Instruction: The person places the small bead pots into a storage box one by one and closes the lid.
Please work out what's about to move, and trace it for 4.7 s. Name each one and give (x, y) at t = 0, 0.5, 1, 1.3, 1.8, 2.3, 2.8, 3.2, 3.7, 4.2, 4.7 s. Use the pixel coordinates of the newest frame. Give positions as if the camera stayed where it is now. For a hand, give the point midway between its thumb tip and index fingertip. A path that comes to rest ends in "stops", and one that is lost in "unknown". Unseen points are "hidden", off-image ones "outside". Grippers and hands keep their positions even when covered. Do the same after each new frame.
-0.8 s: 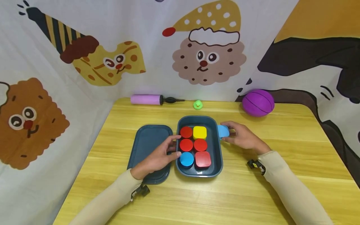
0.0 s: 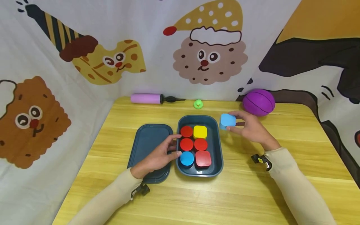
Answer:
light blue square bead pot: (228, 121) (212, 118) (198, 119) (195, 121) (197, 123) stops
left hand: (182, 145) (182, 145) (182, 145) (182, 145) (182, 145) (182, 145) (182, 145) (177, 145) (162, 149) (144, 150) (135, 154)
right hand: (229, 122) (213, 118) (198, 119) (195, 121) (197, 124) (197, 124) (199, 124) (194, 133) (178, 148) (162, 156) (160, 157)

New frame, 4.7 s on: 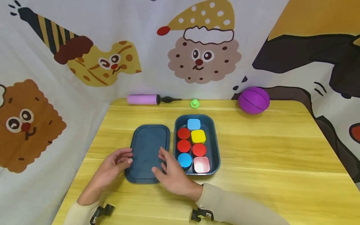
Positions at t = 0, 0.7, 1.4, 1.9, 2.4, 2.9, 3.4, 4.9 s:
dark blue storage box lid: (148, 153) (145, 152) (139, 147) (147, 137) (167, 136) (189, 138) (199, 119) (197, 140)
left hand: (133, 154) (127, 151) (117, 145) (125, 144) (143, 143) (165, 143) (177, 140) (175, 124)
right hand: (158, 157) (158, 160) (157, 153) (169, 143) (191, 136) (213, 116) (228, 101) (220, 159)

